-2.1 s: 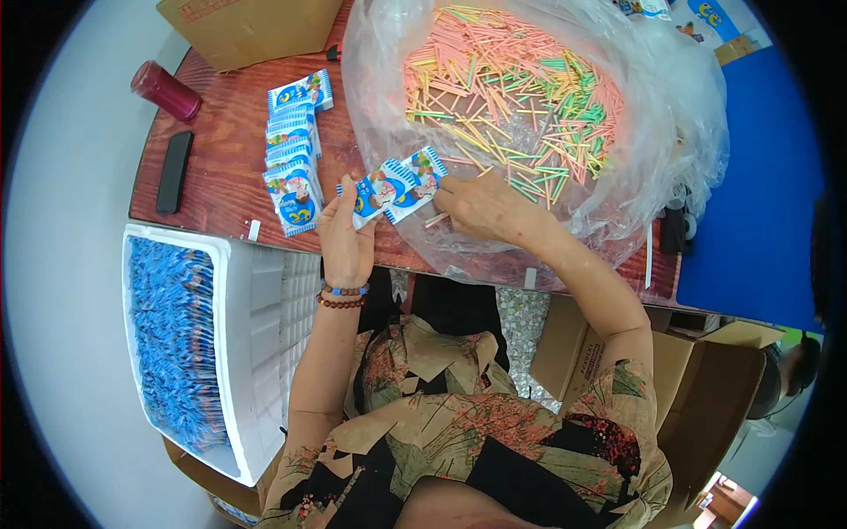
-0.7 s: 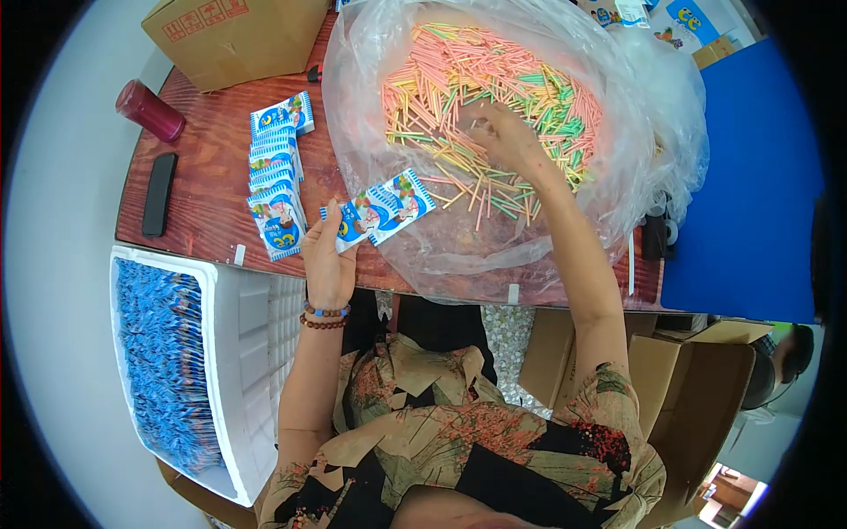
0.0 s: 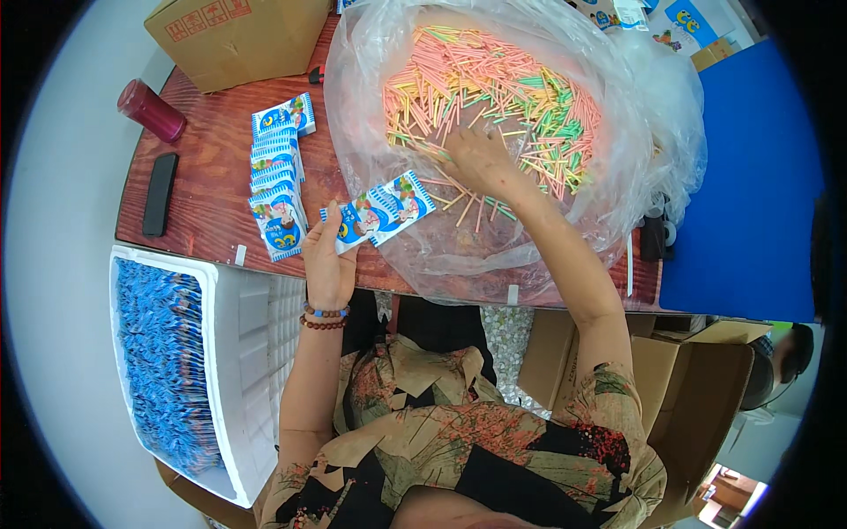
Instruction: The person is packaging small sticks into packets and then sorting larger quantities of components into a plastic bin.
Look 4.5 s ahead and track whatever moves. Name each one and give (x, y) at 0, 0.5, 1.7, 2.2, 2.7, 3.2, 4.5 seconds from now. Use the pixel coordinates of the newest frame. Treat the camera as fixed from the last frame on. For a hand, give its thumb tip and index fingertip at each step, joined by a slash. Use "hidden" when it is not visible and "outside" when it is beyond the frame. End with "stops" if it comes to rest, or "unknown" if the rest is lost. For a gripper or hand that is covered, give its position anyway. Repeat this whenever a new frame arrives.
blue and white candy packet: (359, 220) (359, 220) (354, 220) (396, 208) (395, 209) (395, 204) (382, 191)
bunch of pink and yellow candy sticks: hidden (482, 123) (472, 141) (505, 139) (488, 158) (466, 184) hidden
left hand: (329, 209)/(348, 207) (330, 209)/(347, 206) (327, 209)/(342, 203) (368, 194)/(387, 195) (393, 197)/(408, 192) (384, 195)/(402, 189) (356, 188)/(379, 173)
right hand: (451, 162)/(458, 147) (475, 138)/(475, 122) (470, 145)/(471, 133) (509, 130)/(504, 123) (496, 152)/(494, 137) (471, 182)/(470, 166) (406, 193)/(398, 175)

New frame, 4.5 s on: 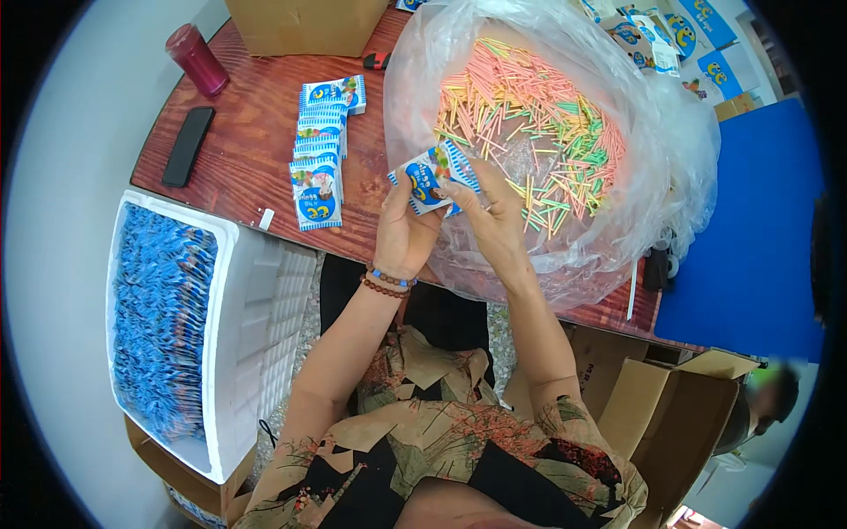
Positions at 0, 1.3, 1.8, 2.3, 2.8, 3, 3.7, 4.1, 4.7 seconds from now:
blue and white candy packet: (430, 179) (312, 202) stops
blue and white candy packet: hidden (427, 203) (426, 188) (430, 190) (418, 201) (417, 205) (414, 204) (427, 212) (408, 217)
left hand: (400, 173)/(423, 164) (325, 220)/(297, 206) (337, 224)/(311, 206) (420, 188)/(409, 169) (405, 191)/(409, 186) (399, 196)/(406, 191) (386, 193)/(401, 196) (399, 199)/(415, 200) (382, 205)/(397, 204)
right hand: (452, 184)/(445, 167) (434, 184)/(436, 164) (447, 178)/(445, 168) (451, 178)/(447, 172) (443, 194)/(438, 188) (442, 198)/(439, 193) (469, 201)/(463, 189) (451, 230)/(447, 213) (569, 186)/(582, 176)

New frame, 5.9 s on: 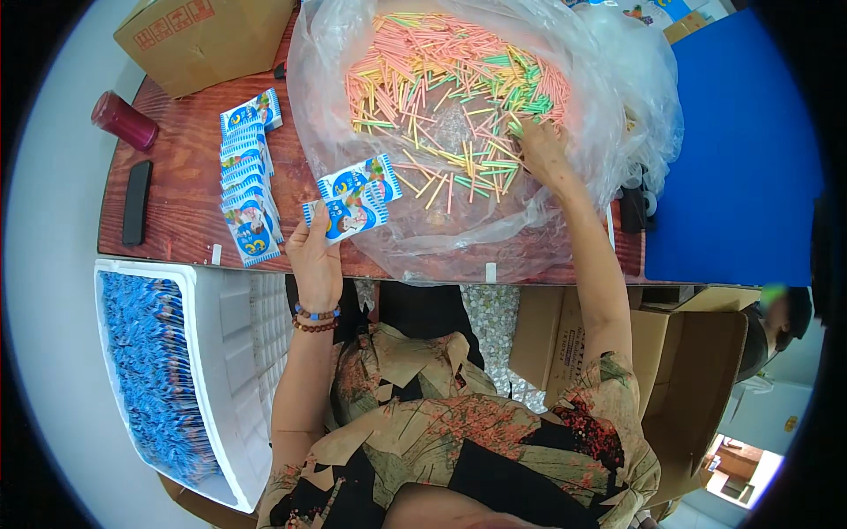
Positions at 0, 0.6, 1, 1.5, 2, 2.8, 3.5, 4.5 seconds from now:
blue and white candy packet: (347, 214) (346, 214) (346, 214) (346, 214) (344, 214) (343, 211) (357, 197) (348, 190)
bunch of green, yellow and pink candy sticks: hidden (537, 117) (539, 115) (541, 112) (543, 109) (455, 133) (432, 157) hidden
right hand: (523, 139)/(521, 129) (532, 125)/(523, 118) (536, 147)/(524, 130) (524, 149)/(519, 133) (531, 114)/(520, 116) (448, 134)/(445, 126) (441, 148)/(415, 134) (382, 179)/(381, 129)

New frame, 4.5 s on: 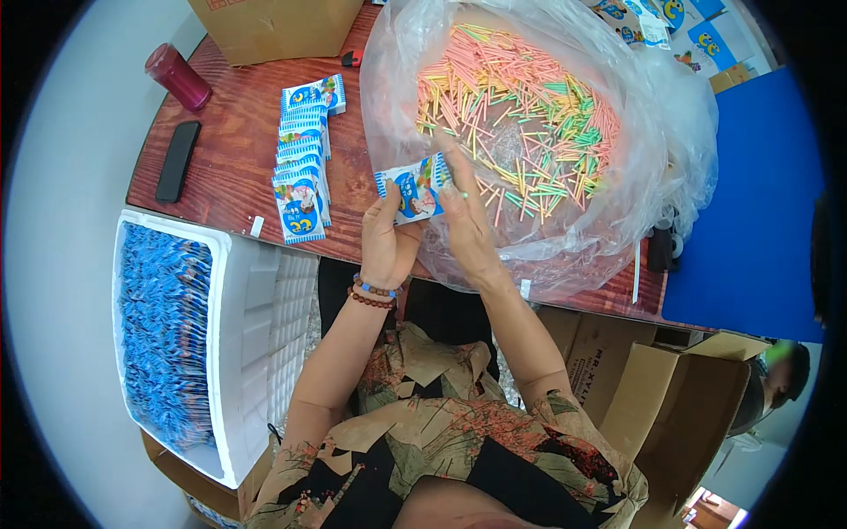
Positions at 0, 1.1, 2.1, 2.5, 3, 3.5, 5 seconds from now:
blue and white candy packet: (414, 186) (308, 207) stops
blue and white candy packet: (419, 178) (419, 178) (415, 164) (417, 211) (414, 223) (417, 219) (422, 219)
left hand: (389, 185)/(411, 178) (310, 243)/(293, 235) (407, 185)/(385, 156) (405, 206)/(403, 197) (396, 213)/(402, 206) (392, 204)/(405, 203) (391, 205)/(406, 207)
right hand: (453, 182)/(453, 134) (333, 188)/(335, 187) (438, 159)/(437, 153) (432, 205)/(430, 194) (434, 216)/(429, 215) (458, 228)/(460, 212) (572, 146)/(570, 137)

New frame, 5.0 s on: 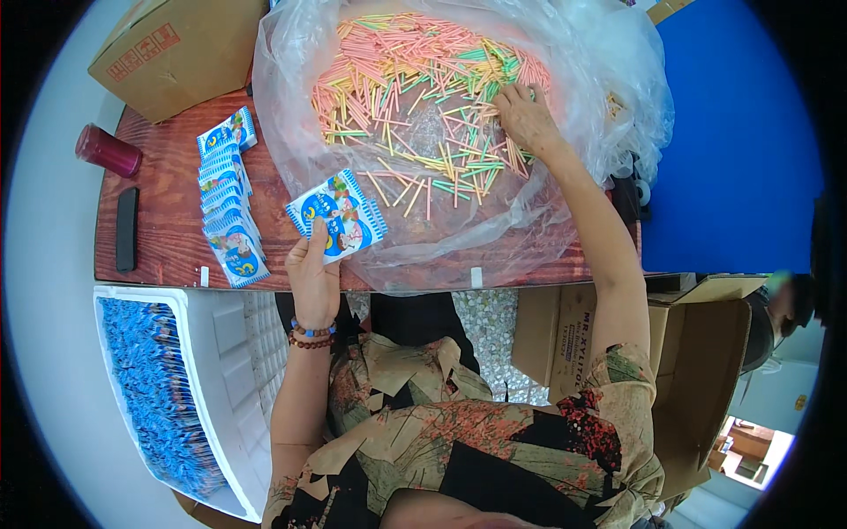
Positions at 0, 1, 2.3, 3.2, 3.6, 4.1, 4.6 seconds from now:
blue and white candy packet: (348, 233) (351, 230) (340, 217) (337, 213) (328, 206) (312, 203) (275, 219)
bunch of yellow and green candy sticks: (521, 93) (447, 122) (446, 124) (386, 192) hidden hidden hidden
left hand: (317, 226)/(332, 223) (321, 224)/(334, 219) (313, 213)/(330, 212) (320, 212)/(339, 205) (318, 201)/(336, 190) (301, 199)/(320, 181) (266, 236)/(270, 220)
right hand: (506, 113)/(502, 104) (439, 118)/(437, 106) (444, 117)/(433, 107) (385, 188)/(377, 170) (372, 170)/(343, 149) (344, 197)/(337, 151) (300, 193)/(295, 189)

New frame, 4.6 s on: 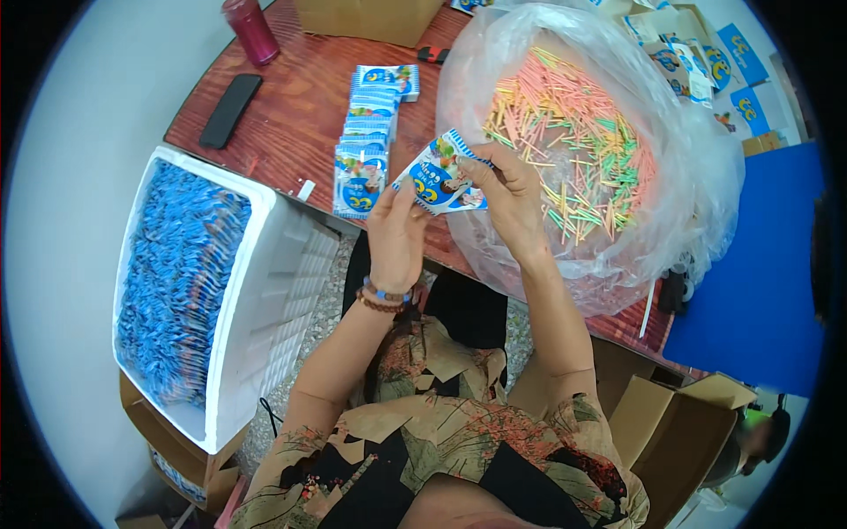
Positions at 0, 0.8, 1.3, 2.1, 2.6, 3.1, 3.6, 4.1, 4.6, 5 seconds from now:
blue and white candy packet: (435, 172) (368, 178) hidden hidden hidden hidden hidden hidden hidden hidden
stack of blue candy packets: (367, 147) (372, 139) (360, 177) (391, 160) (374, 176) (289, 165) (221, 207) (233, 200) (228, 202) (235, 212)
left hand: (407, 183)/(414, 171) (397, 190)/(331, 158) (397, 193)/(320, 168) (414, 182)/(368, 145) (392, 214)/(360, 189) (301, 203)/(274, 190) (248, 245)/(224, 220) (252, 229)/(237, 220) (246, 221)/(232, 221) (245, 228)/(231, 233)
right hand: (469, 163)/(463, 157) (381, 83)/(393, 77) (367, 145)/(372, 141) (378, 188)/(387, 139) (387, 170)/(391, 132) (293, 170)/(297, 133) (224, 214)/(231, 188) (232, 197)/(235, 176) (233, 207)/(229, 187) (249, 220)/(255, 218)

